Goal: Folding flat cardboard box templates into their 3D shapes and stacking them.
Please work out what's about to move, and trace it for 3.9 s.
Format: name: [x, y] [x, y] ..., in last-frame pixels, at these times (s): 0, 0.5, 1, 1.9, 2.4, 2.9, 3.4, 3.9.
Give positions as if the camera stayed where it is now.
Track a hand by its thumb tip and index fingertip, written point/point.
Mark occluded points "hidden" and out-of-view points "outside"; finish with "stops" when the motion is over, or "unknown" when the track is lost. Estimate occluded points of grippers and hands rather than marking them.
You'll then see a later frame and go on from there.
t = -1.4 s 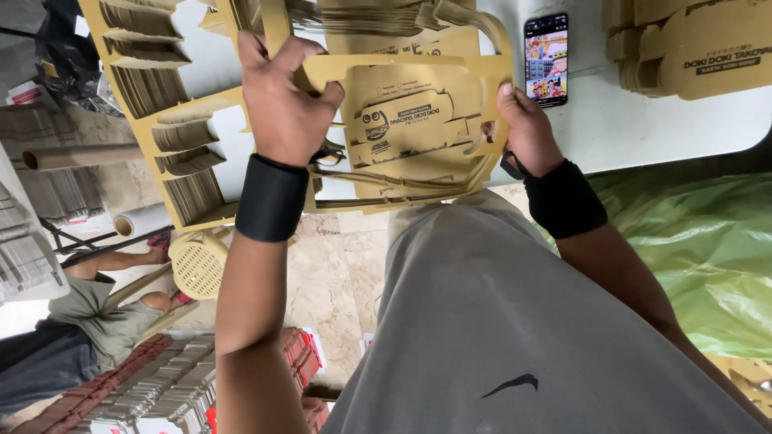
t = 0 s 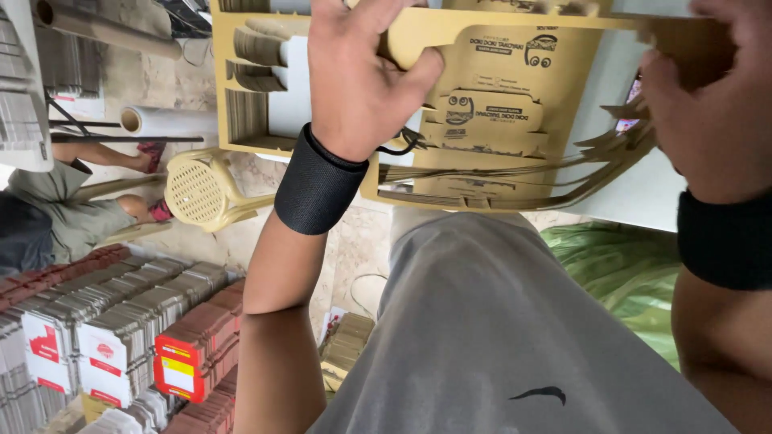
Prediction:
bundle of brown cardboard offcut frames: [519, 78] [483, 106] [599, 141] [616, 155] [505, 103] [482, 91] [304, 15] [232, 14]
left hand: [421, 52]/[425, 12] [451, 70]/[462, 42] [585, 122]/[467, 129] [545, 138]/[548, 115] [471, 112]/[488, 81] [395, 105]/[386, 73] [177, 6]/outside outside

